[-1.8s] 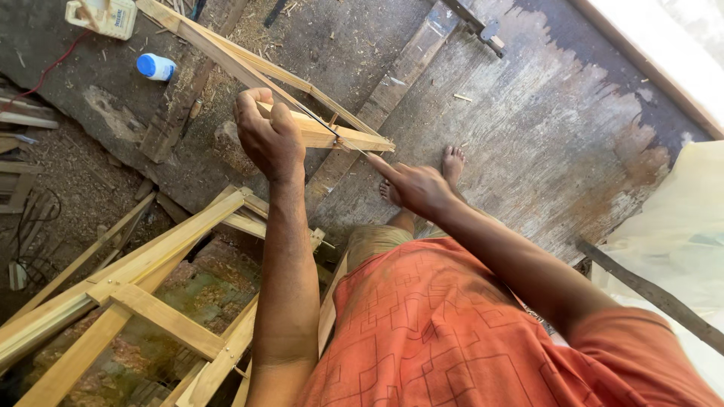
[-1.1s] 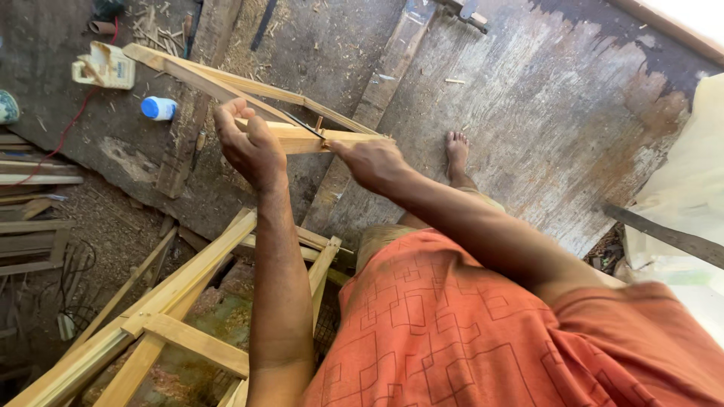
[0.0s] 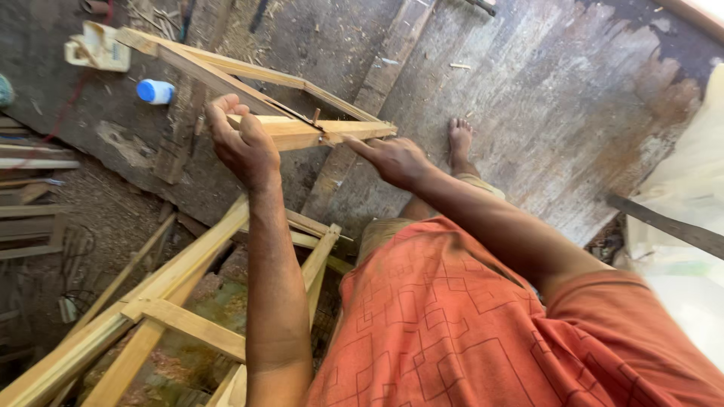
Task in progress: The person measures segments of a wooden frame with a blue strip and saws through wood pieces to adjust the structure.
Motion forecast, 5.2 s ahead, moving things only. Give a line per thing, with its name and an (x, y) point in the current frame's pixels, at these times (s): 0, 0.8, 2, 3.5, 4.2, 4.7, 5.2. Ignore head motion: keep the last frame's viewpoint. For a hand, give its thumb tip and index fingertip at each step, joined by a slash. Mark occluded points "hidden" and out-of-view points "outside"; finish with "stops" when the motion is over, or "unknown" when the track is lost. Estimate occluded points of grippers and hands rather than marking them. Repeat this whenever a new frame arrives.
light wooden frame with pegs: (281, 122) (272, 119) (258, 115) (271, 122) (255, 124) (246, 134) (239, 131)
blue hacksaw blade: (305, 121) (313, 127) (285, 113) (420, 183) (490, 124) (475, 107) (364, 73)
left hand: (242, 116)/(235, 101) (241, 119)/(231, 98) (243, 118)/(230, 100) (241, 109)/(230, 91) (328, 144)/(292, 119) (336, 106)/(288, 104) (327, 106)/(285, 76)
right hand: (379, 156)/(347, 134) (382, 162)/(348, 143) (342, 144)/(316, 127) (438, 163)/(441, 164) (516, 168)/(519, 141) (501, 158)/(503, 130) (409, 138)/(405, 106)

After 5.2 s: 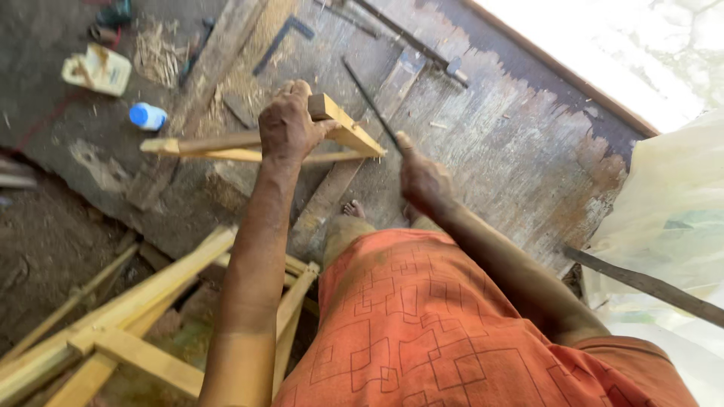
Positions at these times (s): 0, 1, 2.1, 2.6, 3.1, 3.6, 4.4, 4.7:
light wooden frame with pegs: (258, 140) (261, 127) (265, 129) (270, 125) (276, 121) (279, 120) (280, 126) (279, 128)
blue hacksaw blade: (371, 104) (356, 99) (362, 102) (389, 137) (372, 119) (411, 130) (392, 134) (398, 140)
left hand: (338, 127)/(306, 97) (345, 94)/(313, 67) (346, 95)/(319, 66) (356, 95)/(327, 64) (354, 86)/(327, 59) (367, 103)/(343, 70) (365, 103)/(340, 73) (360, 103)/(335, 73)
right hand: (408, 161)/(404, 134) (376, 171)/(372, 138) (377, 180)/(378, 145) (400, 209)/(410, 176) (381, 196)/(386, 157) (417, 208)/(431, 177) (413, 178)/(413, 159) (413, 178)/(415, 158)

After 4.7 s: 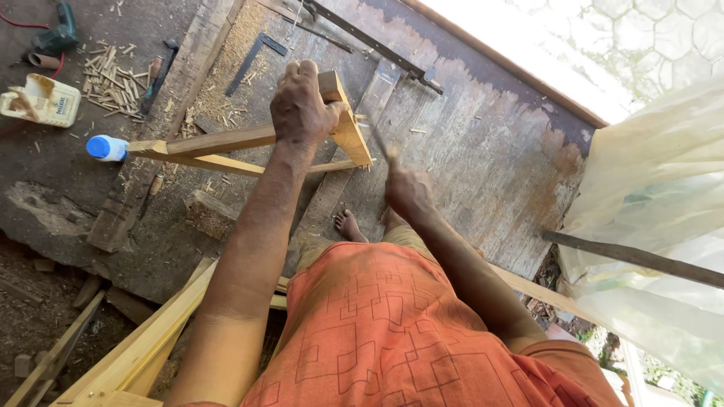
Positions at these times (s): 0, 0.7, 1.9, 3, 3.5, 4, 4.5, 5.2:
light wooden frame with pegs: (260, 137) (249, 212) (220, 248) (235, 266) (249, 245) (261, 232) (315, 236) (327, 246)
blue hacksaw blade: (378, 138) (327, 125) (274, 174) (258, 142) (206, 183) (276, 186) (369, 200) (334, 196)
left hand: (340, 104)/(312, 76) (343, 190)/(309, 173) (288, 221)/(262, 219) (322, 223)/(262, 224) (268, 249)/(256, 243) (184, 212)/(174, 223) (215, 198)/(222, 193) (380, 267)/(355, 230)
right hand: (397, 173)/(396, 154) (364, 160)/(365, 160) (329, 200)/(318, 180) (311, 176)/(325, 178) (296, 224)/(292, 188) (349, 232)/(346, 207) (413, 261)/(427, 234) (377, 236)/(370, 226)

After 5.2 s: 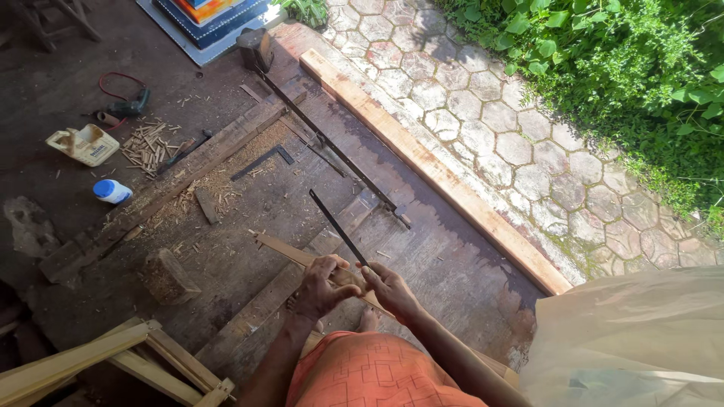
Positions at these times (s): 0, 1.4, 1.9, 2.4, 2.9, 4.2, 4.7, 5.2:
light wooden frame with pegs: (317, 267) (353, 297) (316, 266) (260, 262) (230, 256) (162, 234) (151, 225) (131, 208)
blue hacksaw blade: (338, 228) (459, 241) (300, 206) (322, 239) (324, 220) (217, 267) (213, 262) (206, 251)
left hand: (360, 294)/(342, 266) (371, 303)/(376, 304) (350, 317)/(366, 307) (232, 244)/(247, 242) (208, 235)/(220, 233) (194, 240)/(172, 254) (188, 239)/(173, 251) (188, 238)/(173, 252)
right hand: (363, 270)/(355, 266) (474, 283)/(475, 291) (334, 260)/(322, 270) (347, 295)/(336, 296) (326, 271)/(322, 275) (251, 303)/(235, 268) (250, 309)/(239, 278) (247, 299)/(233, 267)

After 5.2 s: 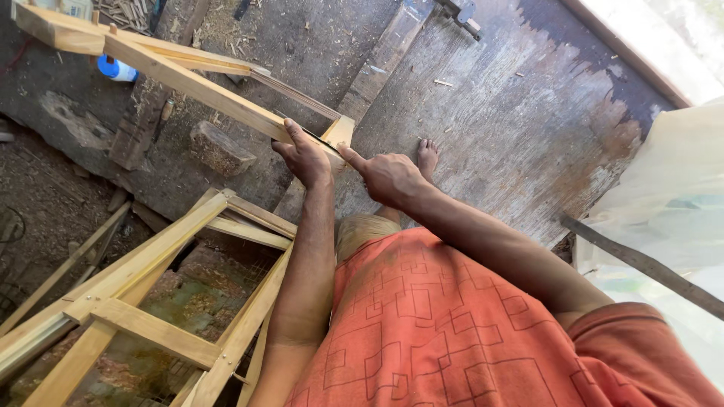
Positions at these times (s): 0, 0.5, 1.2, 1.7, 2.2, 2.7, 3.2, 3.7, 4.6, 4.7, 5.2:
light wooden frame with pegs: (215, 96) (215, 92) (215, 88) (219, 87) stops
blue hacksaw blade: (311, 133) (316, 135) (331, 140) (320, 132) (309, 125) (315, 124) (317, 126) (325, 133) (319, 127) (333, 141) (339, 147)
right hand: (369, 179)/(345, 147) (384, 184)/(351, 153) (400, 191)/(369, 163) (389, 186)/(358, 152) (356, 166)/(332, 138) (368, 170)/(345, 141) (375, 175)/(348, 143) (390, 183)/(356, 151) (385, 180)/(354, 150) (399, 188)/(367, 160) (408, 194)/(375, 164)

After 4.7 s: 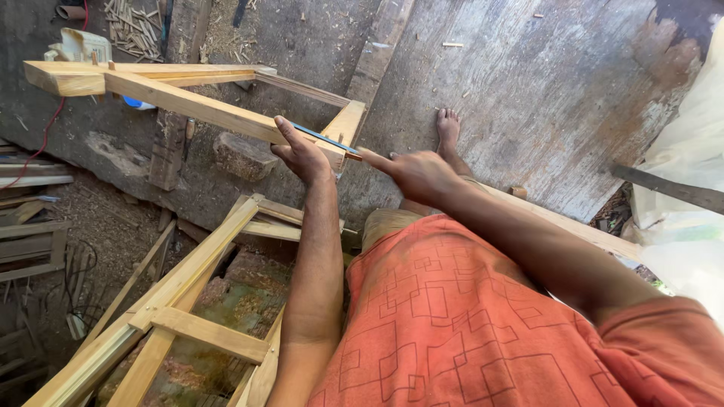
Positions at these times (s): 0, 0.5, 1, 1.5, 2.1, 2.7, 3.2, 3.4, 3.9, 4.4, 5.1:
blue hacksaw blade: (325, 139) (333, 144) (377, 162) (358, 153) (324, 139) (323, 141) (324, 138) (368, 155) (369, 154) (359, 153) (326, 132)
right hand: (402, 174)/(363, 151) (412, 177)/(371, 154) (430, 188)/(425, 183) (419, 168)/(423, 179) (373, 161)/(379, 161) (377, 164)/(380, 162) (375, 163)/(382, 162) (420, 179)/(419, 176) (421, 179)/(423, 176) (405, 182)/(408, 178) (371, 159)/(376, 154)

